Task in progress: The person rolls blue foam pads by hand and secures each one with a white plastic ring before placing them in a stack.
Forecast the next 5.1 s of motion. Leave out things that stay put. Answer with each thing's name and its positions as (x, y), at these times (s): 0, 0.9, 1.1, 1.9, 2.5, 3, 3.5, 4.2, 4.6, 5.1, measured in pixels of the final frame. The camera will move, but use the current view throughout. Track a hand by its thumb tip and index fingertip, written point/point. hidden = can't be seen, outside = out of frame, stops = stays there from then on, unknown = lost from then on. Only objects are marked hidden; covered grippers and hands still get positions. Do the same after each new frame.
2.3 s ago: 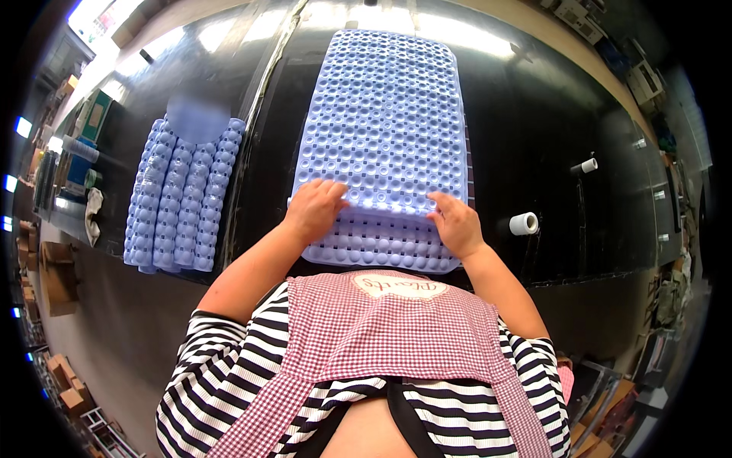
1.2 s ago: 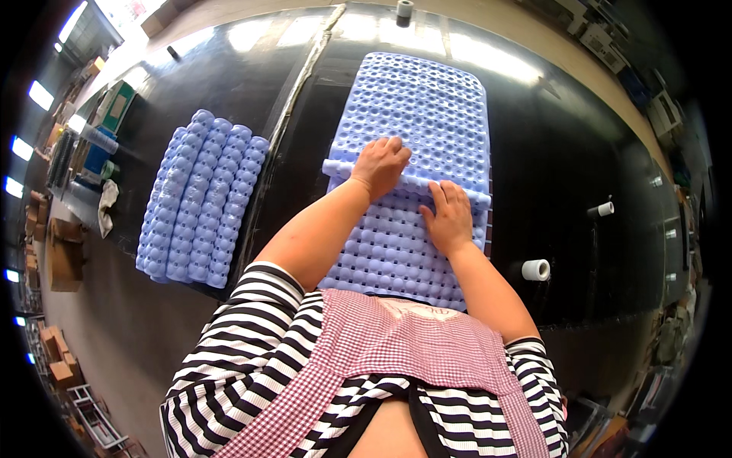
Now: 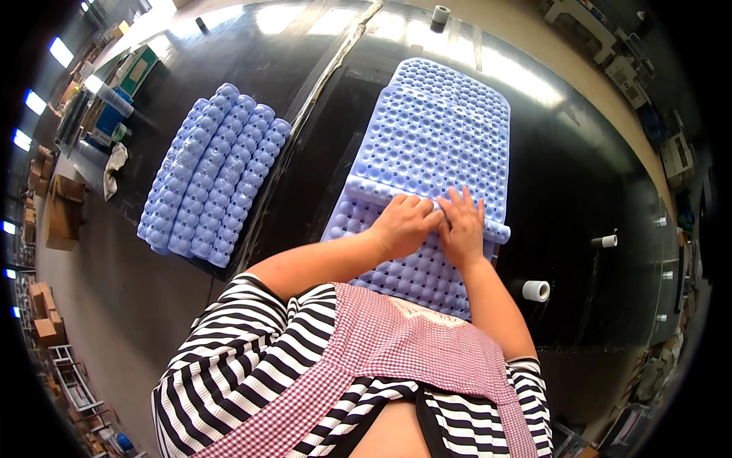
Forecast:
blue bubble mat: (432, 166) (420, 205) (416, 194) (431, 180) (411, 235) (416, 242) (413, 249) (412, 200) (425, 170) (428, 201)
white plastic film roll: (535, 291) (535, 291) (535, 291) (535, 291) (464, 261) (428, 247) (404, 298) (429, 212) (431, 173) (435, 235)
left hand: (425, 228)/(436, 217) (405, 262)/(420, 235) (417, 235)/(433, 210) (419, 207)/(432, 180) (397, 266)/(416, 241) (417, 264)/(435, 252) (409, 244)/(409, 227) (392, 217)/(403, 174) (407, 175)/(417, 160) (403, 212)/(415, 193)
right hand: (439, 220)/(440, 202) (425, 273)/(438, 244) (432, 232)/(440, 206) (550, 286)/(554, 270) (470, 252)/(467, 247) (420, 241)/(420, 241) (392, 289)/(443, 235) (421, 211)/(423, 196) (428, 170)/(425, 161) (425, 233)/(432, 210)

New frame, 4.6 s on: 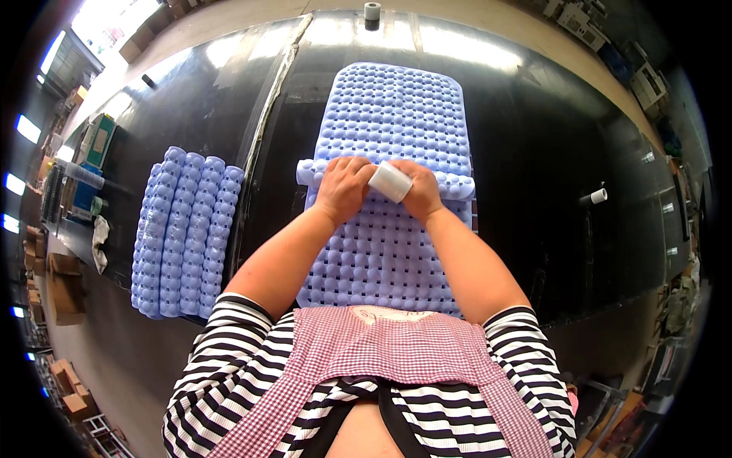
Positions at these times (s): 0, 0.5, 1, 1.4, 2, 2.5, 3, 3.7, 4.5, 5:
blue bubble mat: (385, 179) (393, 211) (392, 201) (390, 164) (383, 245) (390, 223) (141, 188) hidden hidden hidden
blue bubble mat: (391, 143) (391, 143) (391, 143) (391, 143) (391, 143) (391, 143) (391, 143) (391, 143) (388, 238) (484, 111)
white plastic film roll: (390, 181) (405, 246) (410, 183) (404, 159) (395, 272) (417, 262) (538, 275) (534, 284) stops
left hand: (369, 188)/(375, 171) (372, 227)/(379, 205) (374, 214)/(380, 205) (382, 179)/(385, 144) (374, 250)/(374, 226) (386, 236)/(380, 216) (147, 212)/(125, 199) (294, 256)/(284, 238) (318, 263)/(327, 253) (109, 5)/outside
right hand: (387, 179)/(383, 169) (396, 245)/(397, 220) (407, 177)/(405, 172) (404, 155)/(402, 147) (390, 267)/(388, 246) (408, 264)/(401, 250) (546, 275)/(542, 273) (437, 310)/(438, 297) (441, 309)/(439, 302) unknown

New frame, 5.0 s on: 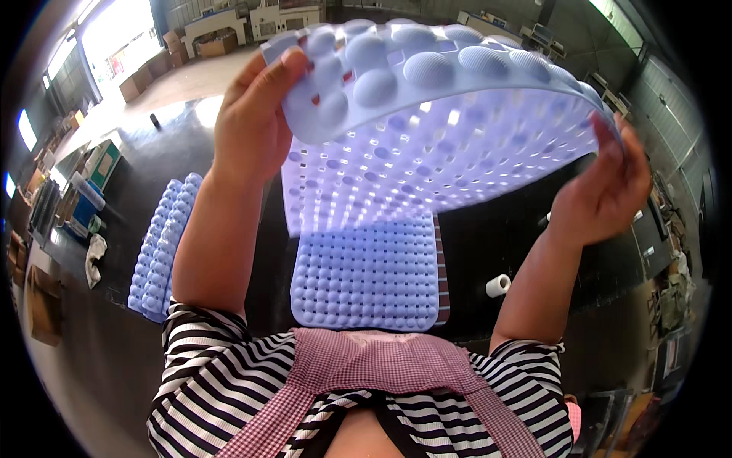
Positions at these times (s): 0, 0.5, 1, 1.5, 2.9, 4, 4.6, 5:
blue bubble mat: (423, 143) (376, 208) (370, 219) (370, 227) (373, 239) (372, 220) (369, 207) (370, 196)
left hand: (282, 58)/(313, 39) (320, 116)/(331, 123) (309, 278)/(305, 261) (307, 290)/(307, 279) (328, 312)/(337, 306) (333, 284)/(330, 279) (359, 268)/(344, 237) (363, 227)/(358, 210)
right hand: (611, 144)/(628, 129) (426, 146)/(429, 102) (424, 304)/(438, 281) (427, 311)/(434, 294) (407, 316)/(402, 310) (407, 292)/(409, 284) (396, 270)/(406, 239) (389, 258)/(391, 244)

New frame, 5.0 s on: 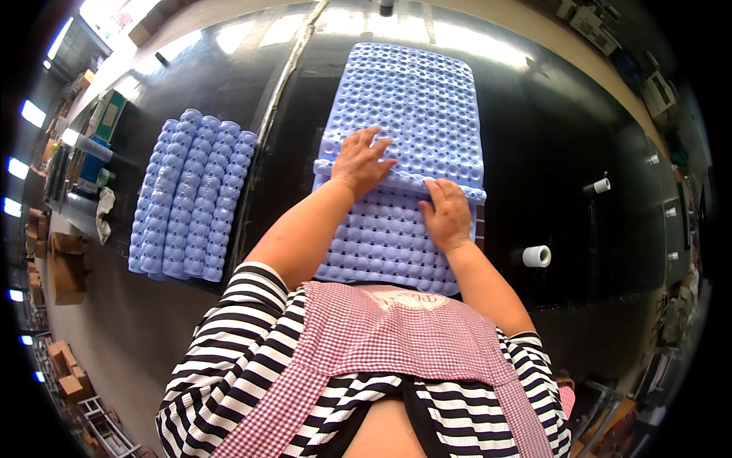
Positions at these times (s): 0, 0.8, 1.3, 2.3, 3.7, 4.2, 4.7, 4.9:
blue bubble mat: (405, 126) (400, 170) (406, 140) (408, 130) (413, 137) stops
left hand: (395, 162)/(389, 142) (382, 245)/(389, 228) (397, 205)/(404, 182) (400, 174)/(404, 151) (393, 171)/(398, 149) (392, 174)/(400, 152) (392, 174)/(398, 152) (379, 171)/(384, 148)
right hand: (422, 202)/(426, 186) (428, 251)/(431, 230) (417, 184)/(418, 163) (425, 164)/(433, 143) (456, 211)/(456, 200) (362, 242)/(358, 241) (427, 226)/(424, 226) (500, 268)/(496, 266)

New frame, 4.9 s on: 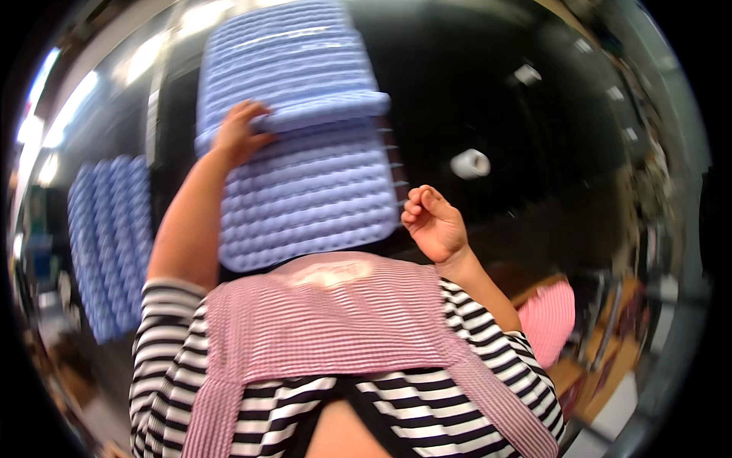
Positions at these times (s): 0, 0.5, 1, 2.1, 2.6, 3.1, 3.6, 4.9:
blue bubble mat: (292, 86) (298, 77) (290, 84) (279, 154) (278, 134) (278, 107) (292, 176) (296, 166)
white plastic film roll: (470, 165) (470, 165) (470, 165) (470, 165) (470, 165) (470, 165) (470, 165) (348, 152)
left hand: (269, 137)/(266, 112) (258, 134)/(260, 113) (262, 140)/(261, 116) (280, 236)/(274, 208) (288, 153)/(267, 122) (290, 139)/(283, 102) (300, 220)/(293, 185) (292, 192)/(285, 164)
right hand: (427, 193)/(422, 192) (515, 257)/(516, 253) (531, 224)/(527, 219) (379, 197)/(376, 185) (318, 205)/(308, 173) (294, 120)/(294, 96) (323, 210)/(308, 183) (340, 142)/(335, 140)

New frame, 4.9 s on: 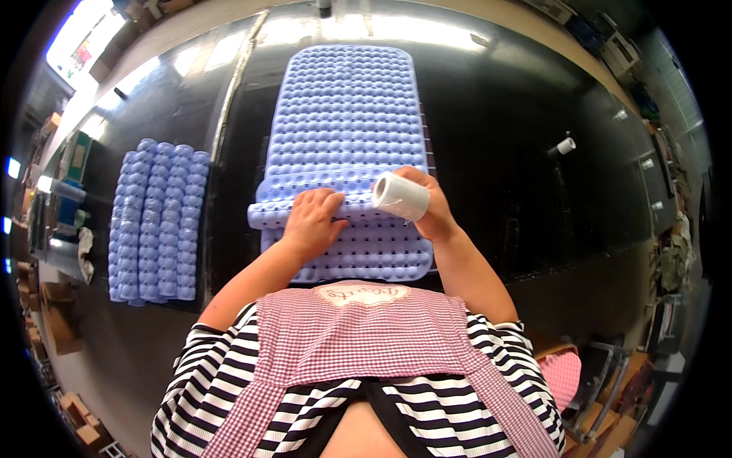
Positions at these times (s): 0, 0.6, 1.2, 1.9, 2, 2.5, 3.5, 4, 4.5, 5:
blue bubble mat: (349, 200) (338, 200) (348, 217) (333, 162) (338, 156) (346, 200) (348, 213) (346, 163) (349, 207) (347, 162)
white plastic film roll: (401, 196) (349, 194) (344, 273) (341, 182) (342, 194) (353, 241) (361, 264) (354, 127) (363, 253) (353, 121)
left hand: (341, 222)/(339, 196) (348, 212)/(359, 198) (348, 197)/(348, 189) (322, 186)/(315, 142) (320, 176)/(319, 134) (328, 218)/(333, 191) (332, 227)/(327, 213) (328, 193)/(337, 168) (334, 223)/(336, 198) (333, 197)/(338, 172)
right hand: (395, 186)/(391, 184) (342, 190)/(339, 190) (334, 265)/(360, 194) (335, 180)/(329, 165) (336, 192)/(327, 172) (345, 242)/(336, 212) (355, 266)/(349, 238) (352, 124)/(347, 125) (357, 256)/(350, 228) (352, 118)/(347, 121)

